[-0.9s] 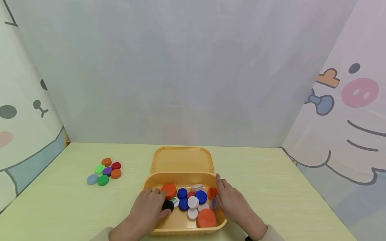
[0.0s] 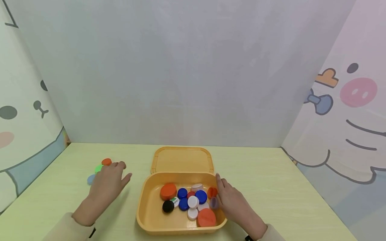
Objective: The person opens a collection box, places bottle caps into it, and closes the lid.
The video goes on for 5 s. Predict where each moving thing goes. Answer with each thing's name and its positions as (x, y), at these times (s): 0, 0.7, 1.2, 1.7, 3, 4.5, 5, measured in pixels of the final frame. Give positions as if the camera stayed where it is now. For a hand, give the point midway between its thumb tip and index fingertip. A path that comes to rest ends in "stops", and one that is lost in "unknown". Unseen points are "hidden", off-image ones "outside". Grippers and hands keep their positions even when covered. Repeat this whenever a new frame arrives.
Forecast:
dark green bottle cap: (104, 179) (104, 179) (105, 178) (105, 177) (157, 187) (162, 204) (159, 204)
left hand: (125, 176) (99, 183) (98, 186) (99, 184) (155, 194) (157, 209) (160, 205)

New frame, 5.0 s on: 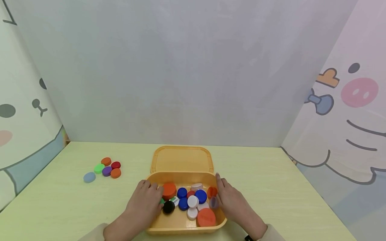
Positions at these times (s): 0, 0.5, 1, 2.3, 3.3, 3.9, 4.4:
orange bottle cap: (116, 173) (116, 173) hidden (118, 173) (125, 169) (147, 174) (169, 197)
left hand: (159, 205) (144, 183) (122, 177) (110, 178) (120, 176) (145, 179) (166, 201)

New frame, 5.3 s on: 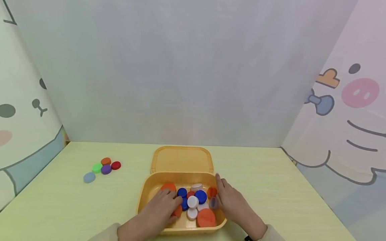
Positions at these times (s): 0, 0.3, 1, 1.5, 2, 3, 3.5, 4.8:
translucent pale blue bottle cap: (89, 177) (89, 177) (89, 177) (89, 177) (89, 177) (90, 177) (90, 176) (114, 170)
left hand: (179, 219) (179, 220) (178, 219) (170, 200) (142, 181) (89, 178) (81, 180) (110, 175)

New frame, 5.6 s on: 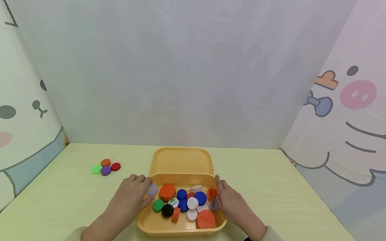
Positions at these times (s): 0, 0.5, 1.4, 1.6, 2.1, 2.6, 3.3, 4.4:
translucent pale blue bottle cap: (153, 189) (158, 204) (158, 212) stops
left hand: (151, 195) (156, 210) (155, 213) (153, 211) (157, 211) (148, 189) (117, 173) (99, 176)

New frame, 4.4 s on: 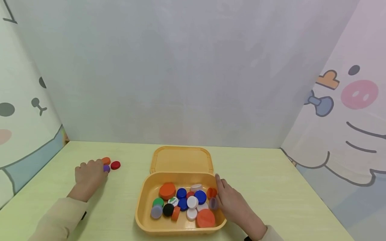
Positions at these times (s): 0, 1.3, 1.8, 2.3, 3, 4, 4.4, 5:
purple bottle cap: (106, 169) (112, 169) (133, 172) (151, 179) (157, 188) (157, 192) (157, 192) (153, 193)
left hand: (99, 174) (106, 176) (129, 179) (149, 185) (155, 194) (153, 200) (154, 200) (153, 192)

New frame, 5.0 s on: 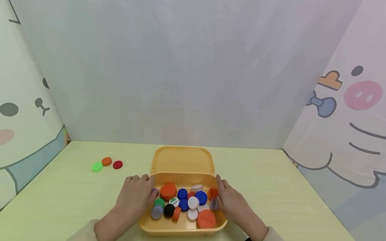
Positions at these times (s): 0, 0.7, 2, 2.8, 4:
dark red bottle cap: (118, 165) (118, 165) (119, 164) (120, 164) (137, 164)
left hand: (153, 192) (129, 174) (110, 173) (112, 170) (132, 170)

